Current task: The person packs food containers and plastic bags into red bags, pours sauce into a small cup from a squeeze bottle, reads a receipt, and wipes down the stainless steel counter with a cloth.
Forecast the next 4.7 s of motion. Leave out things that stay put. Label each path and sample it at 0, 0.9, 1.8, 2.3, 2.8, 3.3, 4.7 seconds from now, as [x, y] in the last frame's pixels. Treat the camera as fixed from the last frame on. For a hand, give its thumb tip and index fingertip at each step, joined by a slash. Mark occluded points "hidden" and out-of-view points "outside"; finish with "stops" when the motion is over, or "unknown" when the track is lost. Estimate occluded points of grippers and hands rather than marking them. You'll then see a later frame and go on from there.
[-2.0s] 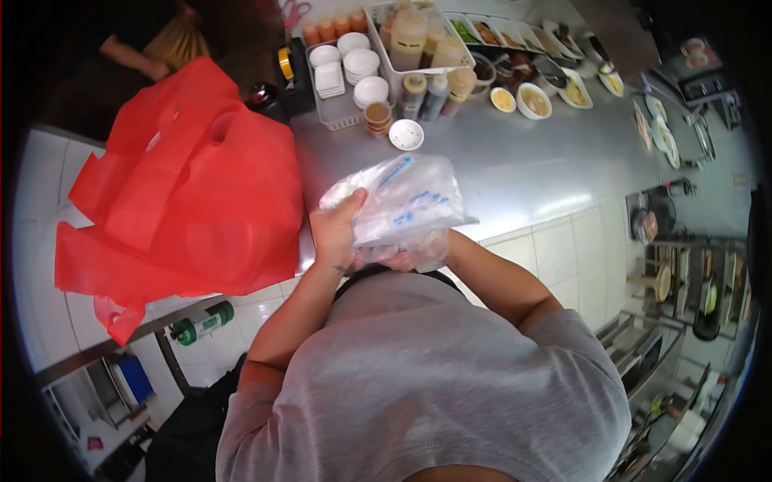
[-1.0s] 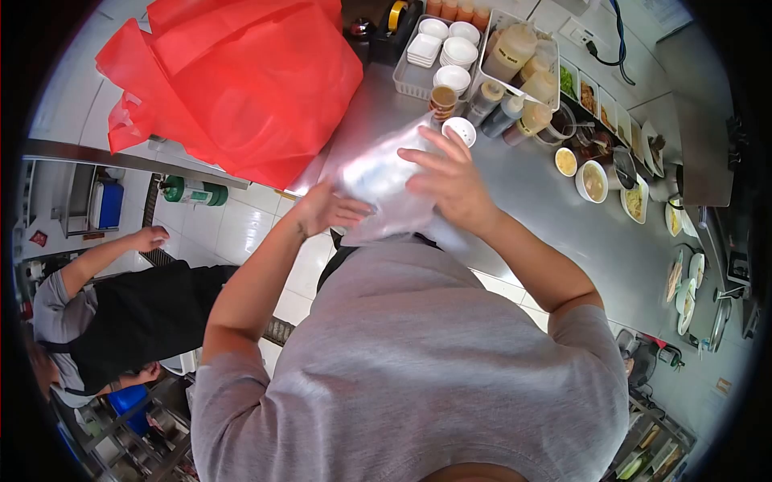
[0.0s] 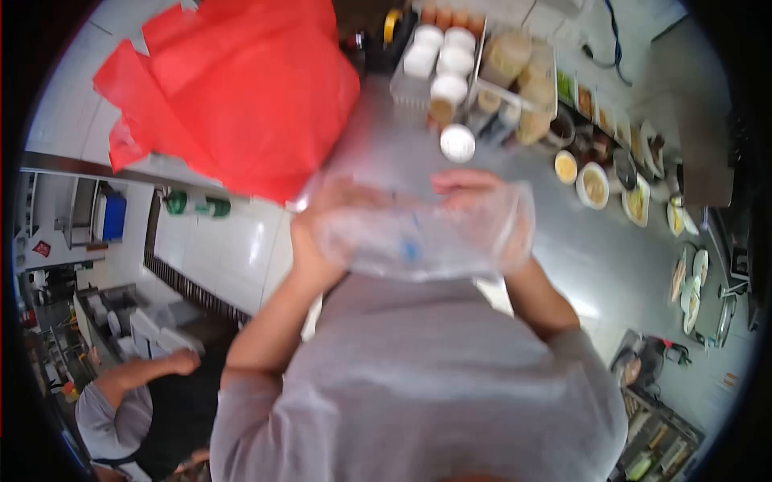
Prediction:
clear plastic bag of white packets: [416, 237] [424, 222] [372, 211] [357, 220] [360, 220] [394, 232] [180, 79]
red takeout bag: [265, 114] [265, 114] [265, 114] [265, 114] [265, 114] [265, 114] [230, 139]
left hand: [374, 243]/[372, 226] [418, 263]/[421, 236] [354, 236]/[356, 224] [338, 246]/[348, 229] [329, 226]/[341, 226] [349, 226]/[356, 237] [97, 126]/[92, 130]
right hand: [437, 226]/[437, 198] [437, 208]/[437, 208] [383, 127]/[390, 122] [386, 38]/[384, 41] [383, 59]/[378, 60] [373, 224]/[376, 207] [236, 55]/[214, 47]

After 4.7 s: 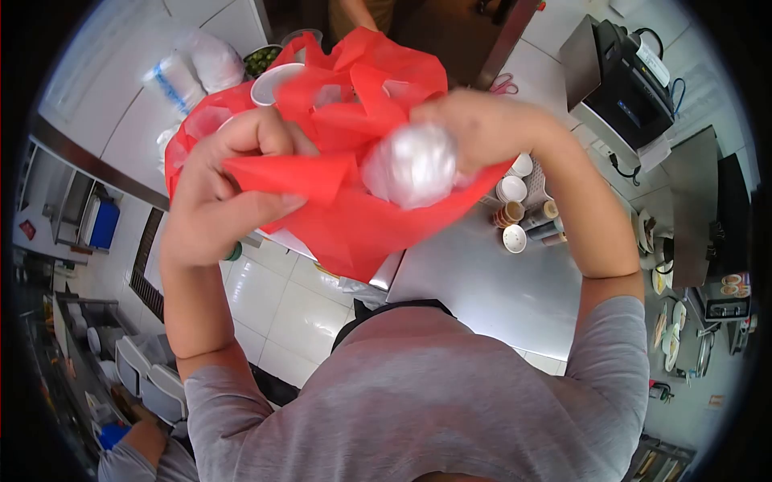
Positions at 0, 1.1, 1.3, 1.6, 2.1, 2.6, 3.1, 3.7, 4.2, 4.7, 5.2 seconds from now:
clear plastic bag of white packets: [413, 165] [406, 189] [406, 189] [406, 189] hidden hidden hidden hidden hidden hidden hidden
red takeout bag: [356, 217] [381, 197] [393, 199] [388, 193] [396, 217] [396, 217] [396, 217] [396, 217] [396, 217] [396, 217] [389, 221]
red takeout bag: [207, 133] [207, 133] [207, 133] [207, 133] [207, 133] [207, 133] [235, 156] [262, 138] [293, 85] [330, 34] [330, 34]
paper receipt: hidden hidden hidden outside [458, 28] [447, 3] outside hidden hidden hidden hidden
left hand: [304, 178]/[274, 174] [264, 220]/[227, 211] [258, 217]/[226, 207] [267, 223]/[244, 220] [242, 244]/[241, 232] [284, 236]/[281, 231] [196, 213]/[199, 187] [123, 105]/[122, 84] unknown

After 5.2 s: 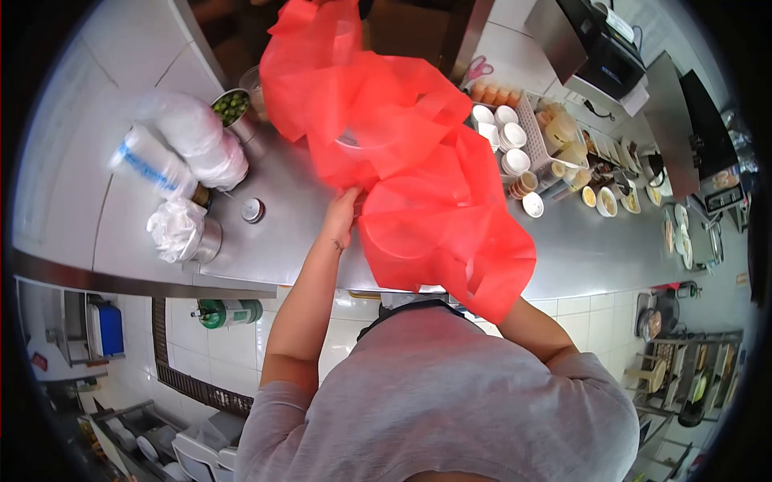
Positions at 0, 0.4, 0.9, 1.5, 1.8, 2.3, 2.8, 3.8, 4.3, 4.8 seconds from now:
red takeout bag: [440, 229] [417, 197] [396, 168] stops
red takeout bag: [380, 120] [370, 103] [351, 45] stops
small clear sauce cup: hidden hidden hidden hidden hidden hidden hidden [525, 282] [577, 203] [583, 203]
squeeze bottle of orange sauce: hidden [574, 154] [574, 154] [574, 154] hidden hidden hidden [577, 149] [604, 177] [619, 175]
left hand: [355, 184]/[360, 185] [332, 159]/[336, 156] [294, 182]/[290, 173] [521, 265]/[513, 259] [493, 283]/[498, 272] [386, 290]/[379, 286] [389, 276]/[378, 273] [525, 284]/[513, 275] [578, 203]/[559, 195] [586, 198]/[564, 192]
right hand: [468, 243]/[453, 241] [434, 208]/[416, 207] [538, 168]/[534, 164] [543, 229]/[533, 215] [523, 273]/[514, 265] [493, 284]/[482, 271] [491, 285]/[480, 271] [584, 159]/[586, 140] [615, 188]/[618, 166] [618, 191]/[609, 181]

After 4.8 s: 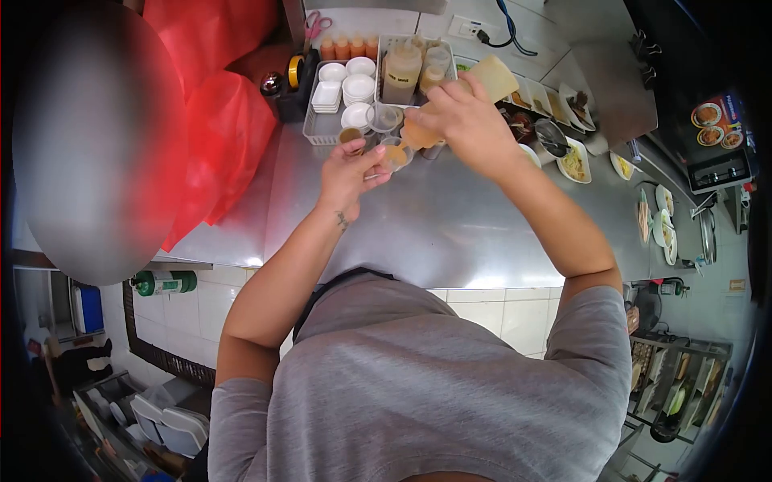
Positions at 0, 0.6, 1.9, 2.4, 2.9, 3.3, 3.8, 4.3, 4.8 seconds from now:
small clear sauce cup: [394, 154] [388, 127] [371, 152] [369, 165] [363, 163] [358, 171] [351, 209] [340, 222] [343, 221]
small clear cup lid: [384, 118] [384, 118] [384, 118] [384, 118] [348, 127] [358, 167] [351, 208] [340, 220] [343, 219]
squeeze bottle of orange sauce: [458, 102] [432, 89] [437, 95] stops
left hand: [382, 146]/[365, 144] [369, 120]/[358, 121] [353, 149]/[346, 144] [348, 158]/[352, 162] [341, 161]/[346, 165] [336, 167]/[342, 171] [339, 207]/[340, 207] [333, 221]/[331, 219] [332, 217]/[329, 217]
right hand: [444, 126]/[415, 113] [443, 106]/[431, 67] [456, 67]/[451, 62] [377, 153]/[367, 149] [371, 97]/[358, 98] [353, 156]/[351, 155] [348, 200]/[345, 199] [342, 215]/[345, 211] [344, 215]/[346, 211]

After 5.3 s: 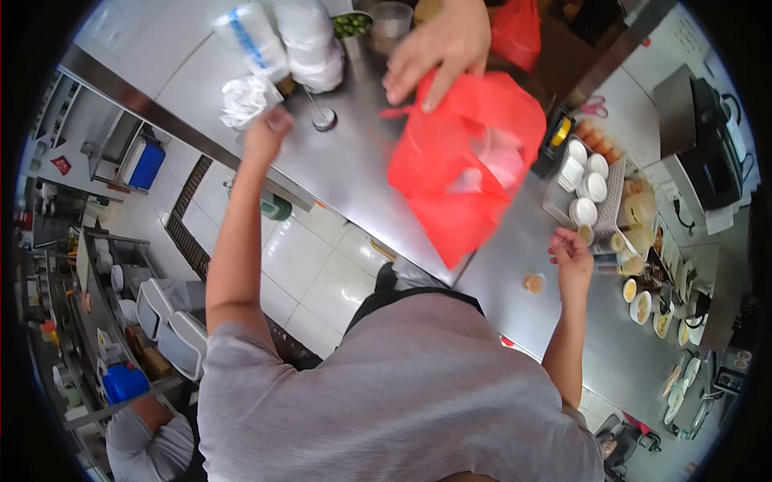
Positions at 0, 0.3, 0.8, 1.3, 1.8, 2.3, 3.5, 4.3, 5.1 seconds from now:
small clear plastic bag: hidden hidden hidden hidden [500, 360] [530, 443] [597, 442] [625, 402] [643, 420]
green and pink cloth: [671, 380] [671, 380] [671, 380] [671, 380] [671, 380] [671, 380] [671, 380] [674, 379] [654, 405]
left hand: [290, 121]/[282, 115] [247, 1]/outside outside outside [477, 370]/[482, 348] [548, 430]/[554, 422] [609, 439]/[607, 441] [628, 395]/[630, 393] [644, 417]/[647, 413]
right hand: [553, 241]/[556, 233] [520, 229]/[522, 220] [539, 262]/[542, 253] [538, 281]/[541, 267] [519, 362]/[522, 349] [507, 450]/[521, 435] [588, 448]/[594, 445] [674, 372]/[680, 370] [650, 403]/[654, 402]

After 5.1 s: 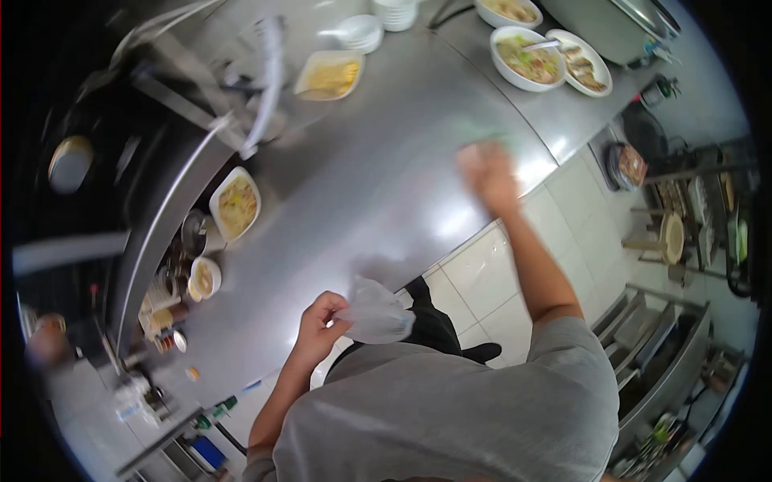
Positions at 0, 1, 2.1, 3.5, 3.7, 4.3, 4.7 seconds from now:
small clear plastic bag: [376, 313] [245, 445] [217, 421] [174, 408] [165, 410] [176, 401] [187, 387]
green and pink cloth: [489, 159] [218, 392] [203, 364] stops
left hand: [350, 321]/[345, 312] [246, 449]/[245, 447] [210, 415]/[211, 410] [177, 406]/[184, 407] [163, 410]/[167, 410] [169, 406]/[168, 405] [189, 382]/[190, 381]
right hand: [470, 176]/[480, 160] [233, 408]/[229, 406] [212, 425]/[209, 419] [171, 413]/[166, 408] [168, 418]/[173, 417] [181, 400]/[181, 397] [191, 398]/[190, 394]

